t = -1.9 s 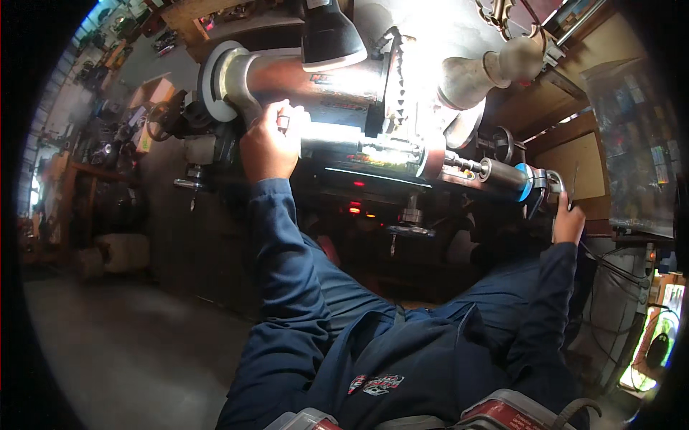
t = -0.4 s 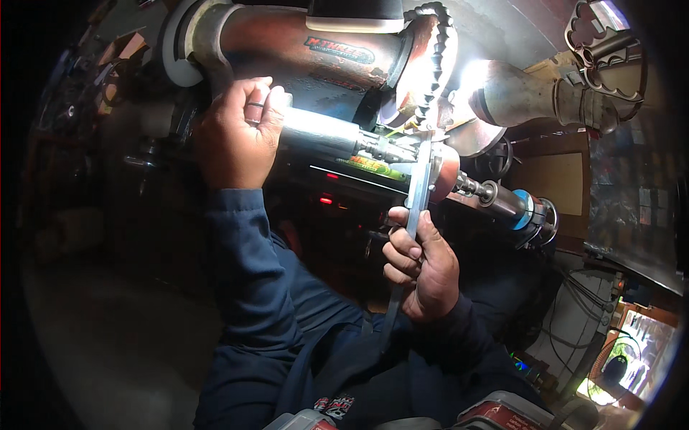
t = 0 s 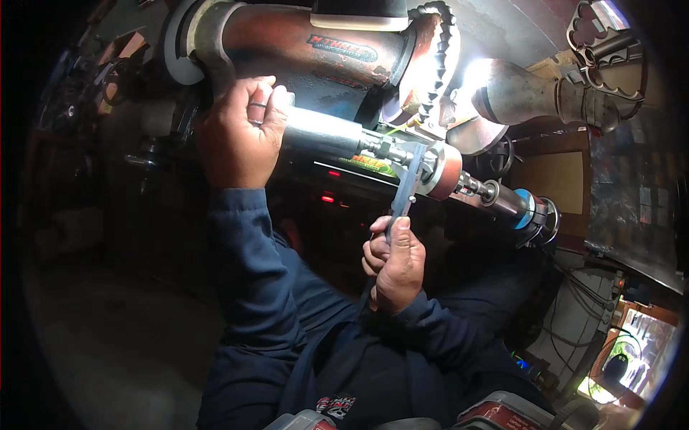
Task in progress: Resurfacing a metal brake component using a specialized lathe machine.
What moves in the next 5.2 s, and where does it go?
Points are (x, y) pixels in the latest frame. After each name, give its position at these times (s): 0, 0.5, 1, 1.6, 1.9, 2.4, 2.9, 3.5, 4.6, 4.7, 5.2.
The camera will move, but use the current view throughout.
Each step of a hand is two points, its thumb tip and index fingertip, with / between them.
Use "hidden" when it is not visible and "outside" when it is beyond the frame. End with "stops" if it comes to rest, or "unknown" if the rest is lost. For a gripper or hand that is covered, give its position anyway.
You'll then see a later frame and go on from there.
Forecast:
steel vernier caliper: (404, 197) (418, 199) (418, 202) (419, 201) (420, 200) (420, 201) (419, 201) (418, 201) (419, 200) (419, 200) (409, 198)
left hand: (288, 90)/(272, 84) (290, 93)/(274, 83) (283, 95)/(270, 86) (288, 98)/(271, 85) (281, 95)/(271, 87) (284, 95)/(273, 83) (284, 95)/(272, 86) (282, 95)/(271, 85) (287, 95)/(275, 84) (285, 95)/(272, 84) (273, 103)/(273, 86)
right hand: (410, 216)/(380, 228) (428, 217)/(392, 234) (428, 220)/(391, 239) stops

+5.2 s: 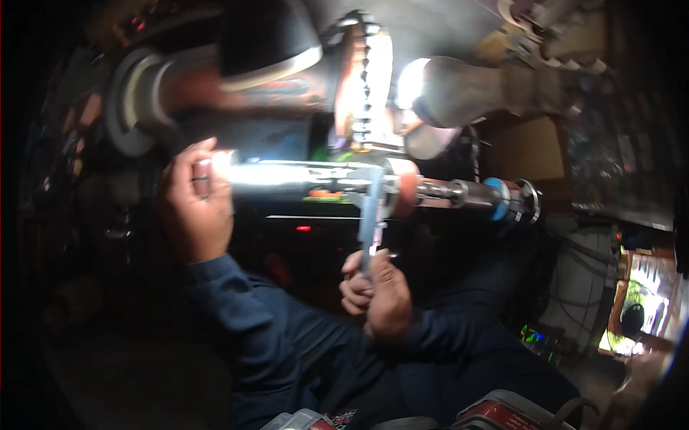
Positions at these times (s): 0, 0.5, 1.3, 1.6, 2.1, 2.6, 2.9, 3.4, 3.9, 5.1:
steel vernier caliper: (370, 224) (470, 268) hidden hidden hidden hidden hidden hidden hidden hidden
chrome spoked spindle handwheel with crank: (526, 202) (526, 202) (526, 202) (526, 202) (526, 202) (526, 202) (526, 202) (526, 202) (526, 202) (519, 181)
chrome feed handwheel with dial collar: hidden (381, 253) (381, 253) (381, 253) (367, 250) (365, 251) (364, 251) (363, 252) (362, 250) (371, 254)
left hand: (218, 163)/(213, 147) (179, 146)/(181, 139) (188, 137)/(190, 124) (189, 135)/(190, 126) (201, 123)/(201, 124) (193, 125)/(197, 120) (195, 125)/(198, 122) (192, 128)/(196, 124) (193, 126)/(195, 125) (223, 109)/(215, 111)
right hand: (387, 254)/(353, 274) (474, 291)/(488, 275) (529, 236)/(535, 241) (516, 245)/(523, 246) (383, 243)/(367, 233) (370, 254)/(354, 232) (364, 255)/(354, 234) (363, 255)/(354, 238) (363, 252)/(354, 237) (516, 195)/(531, 186)

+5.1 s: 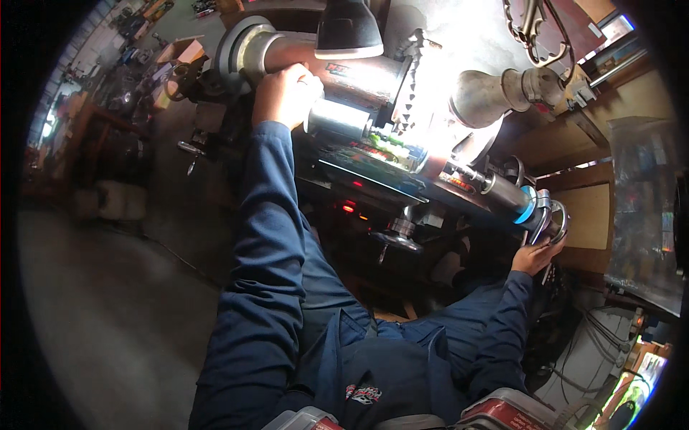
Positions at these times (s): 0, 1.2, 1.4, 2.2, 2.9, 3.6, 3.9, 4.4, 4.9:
left hand: (314, 78)/(307, 79) (312, 86)/(306, 63) (316, 86)/(310, 62) (318, 84)/(311, 68) (310, 85)/(308, 55) (308, 79)/(307, 76) (312, 82)/(309, 84) (310, 81)/(304, 85) (304, 83)/(300, 86)
right hand: (548, 236)/(565, 232) (568, 216)/(571, 206) (565, 206)/(563, 201) (546, 218)/(544, 220) (569, 212)/(568, 207) (566, 188)/(569, 189) (556, 198)/(561, 195) (556, 238)/(562, 234) (524, 230)/(544, 239)

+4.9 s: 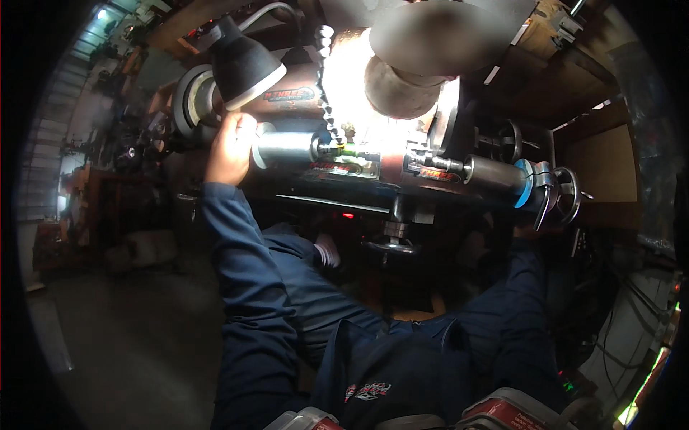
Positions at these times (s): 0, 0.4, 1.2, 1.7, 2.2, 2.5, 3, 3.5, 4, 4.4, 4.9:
left hand: (250, 119)/(250, 121) (249, 117)/(249, 121) (250, 117)/(251, 122) (251, 118)/(250, 122) (254, 117)/(253, 118) (253, 117)/(252, 117) (254, 115)/(253, 115) (255, 114)/(254, 111) (257, 119)/(246, 94) (251, 117)/(252, 117) (251, 118)/(252, 113)
right hand: (537, 203)/(562, 209) (542, 204)/(570, 211) (562, 164)/(558, 163) (557, 175)/(561, 183) (560, 175)/(561, 179) (567, 164)/(565, 162) (572, 204)/(587, 192) unknown

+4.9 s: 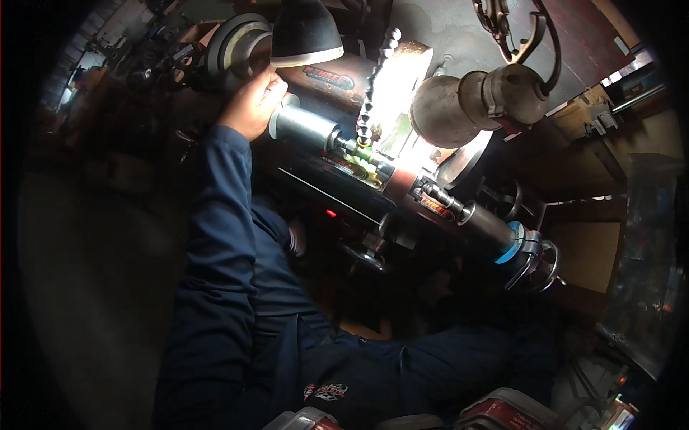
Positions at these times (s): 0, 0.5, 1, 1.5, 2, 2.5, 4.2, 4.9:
left hand: (282, 85)/(284, 80) (289, 83)/(286, 78) (290, 82)/(287, 78) (289, 85)/(288, 54) (300, 80)/(297, 69) (300, 79)/(299, 67) (293, 164)/(288, 169) (267, 95)/(264, 81)
right hand: (518, 289)/(537, 294) (529, 285)/(551, 290) (558, 244)/(556, 248) (534, 279)/(557, 275) (559, 269)/(568, 257) (560, 242)/(555, 240) (552, 246)/(538, 232) (558, 275)/(560, 246)

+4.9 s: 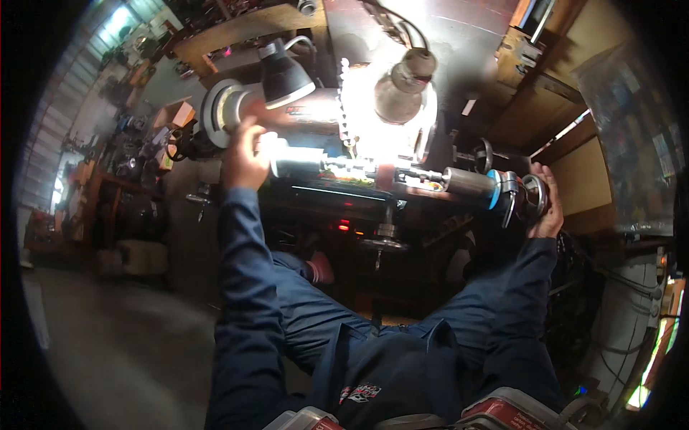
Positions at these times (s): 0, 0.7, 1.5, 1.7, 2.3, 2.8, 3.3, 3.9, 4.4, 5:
left hand: (265, 138)/(259, 128) (281, 132)/(276, 113) (284, 126)/(280, 113) (284, 128)/(280, 113) (285, 125)/(280, 119) (282, 125)/(279, 125) (273, 131)/(267, 134) stops
right hand: (550, 193)/(541, 171) (568, 170)/(558, 148) (557, 168)/(548, 141) (570, 169)/(561, 142) (561, 162)/(546, 137) (555, 162)/(547, 152) (509, 164)/(498, 160) (502, 147)/(499, 153) (532, 167)/(528, 165) (521, 167)/(517, 162)

